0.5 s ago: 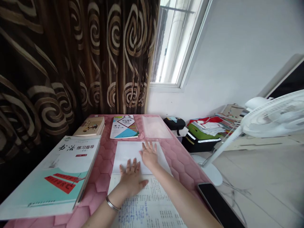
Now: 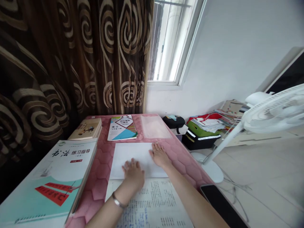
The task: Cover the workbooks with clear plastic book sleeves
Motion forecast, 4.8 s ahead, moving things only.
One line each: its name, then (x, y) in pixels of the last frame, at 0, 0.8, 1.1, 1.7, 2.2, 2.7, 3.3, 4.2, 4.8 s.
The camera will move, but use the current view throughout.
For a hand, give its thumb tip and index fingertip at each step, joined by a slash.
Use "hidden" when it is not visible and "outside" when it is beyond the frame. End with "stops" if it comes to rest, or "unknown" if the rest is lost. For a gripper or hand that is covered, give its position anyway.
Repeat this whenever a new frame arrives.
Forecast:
left hand: (141, 170)/(137, 162) (128, 150)/(122, 144) (126, 151)/(122, 143) (147, 153)/(144, 145) (121, 157)/(118, 150) (123, 171)/(123, 162) (124, 171)/(123, 162) (124, 170)/(123, 162) (158, 169)/(156, 158)
right hand: (151, 151)/(153, 144) (146, 150)/(149, 144) (128, 150)/(131, 144) (149, 148)/(152, 142) (150, 148)/(152, 142) (117, 157)/(124, 154) (114, 152)/(119, 152) (126, 160)/(124, 151) (159, 154)/(162, 154)

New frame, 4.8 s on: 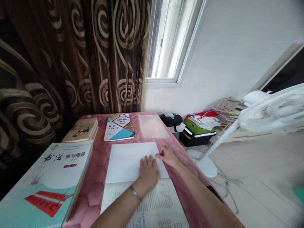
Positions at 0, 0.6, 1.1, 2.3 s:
left hand: (155, 171)/(153, 159) (163, 170)/(159, 158) (163, 170)/(160, 158) (142, 158)/(141, 150)
right hand: (156, 155)/(159, 154) (153, 141)/(158, 143) (155, 149)/(160, 149) (156, 147)/(158, 149)

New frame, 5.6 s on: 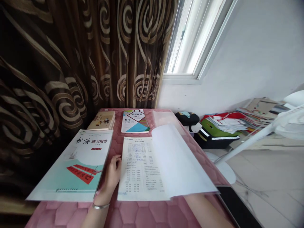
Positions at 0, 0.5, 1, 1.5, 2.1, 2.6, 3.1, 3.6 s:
white and tan Chinese workbook in clear sleeve: (150, 165) (141, 168) (140, 168) (141, 168) (145, 169) (150, 169) (150, 171) (150, 168)
left hand: (120, 160)/(120, 157) (119, 159)/(120, 156) (117, 165)/(121, 154) (118, 167)/(121, 156) (122, 166)/(124, 156) (149, 165)/(152, 155) (142, 143)/(140, 137) (156, 181)/(157, 167)

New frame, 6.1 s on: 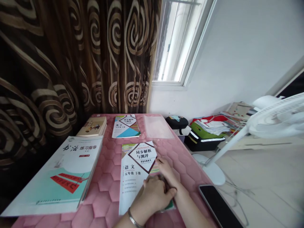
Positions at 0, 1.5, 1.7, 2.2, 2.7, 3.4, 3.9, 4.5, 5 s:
white and tan Chinese workbook in clear sleeve: (143, 174) (141, 174) (140, 172) (138, 171) (139, 171) (139, 171) (136, 152) stops
left hand: (170, 186)/(165, 189) (131, 149)/(129, 143) (133, 153)/(130, 145) (130, 182)/(130, 168) (128, 181)/(128, 167) (118, 172)/(123, 169) (117, 154)/(121, 150) (117, 156)/(119, 151) (124, 175)/(131, 168)

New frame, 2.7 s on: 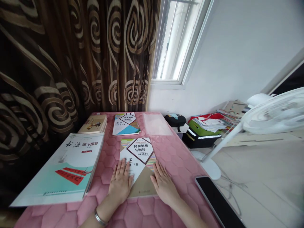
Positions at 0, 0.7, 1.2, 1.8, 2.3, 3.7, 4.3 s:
white and tan Chinese workbook in clear sleeve: (139, 165) (140, 165) (136, 148) stops
left hand: (130, 175)/(129, 162) (119, 167)/(125, 164) (118, 150)/(122, 147) (118, 152)/(120, 147) (126, 169)/(132, 163) (117, 169)/(122, 166) (130, 170)/(133, 167)
right hand: (150, 175)/(153, 163) (155, 157)/(153, 159) (149, 142)/(149, 141) (149, 150)/(146, 145) (152, 158)/(148, 153) (157, 166)/(154, 165) (143, 171)/(143, 166)

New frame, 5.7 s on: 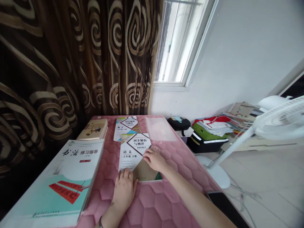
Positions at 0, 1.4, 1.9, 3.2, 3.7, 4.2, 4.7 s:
white and tan Chinese workbook in clear sleeve: (139, 156) (136, 177) (143, 167) (143, 164) stops
left hand: (133, 178)/(133, 173) (110, 179)/(112, 166) (116, 164)/(117, 157) (138, 185)/(142, 178) (116, 186)/(121, 181) (109, 186)/(118, 182) (127, 190)/(132, 182)
right hand: (145, 158)/(142, 157) (155, 156)/(159, 154) (165, 161)/(165, 157) (142, 187)/(139, 178) (170, 182)/(163, 176) (176, 182)/(166, 176) (159, 188)/(158, 177)

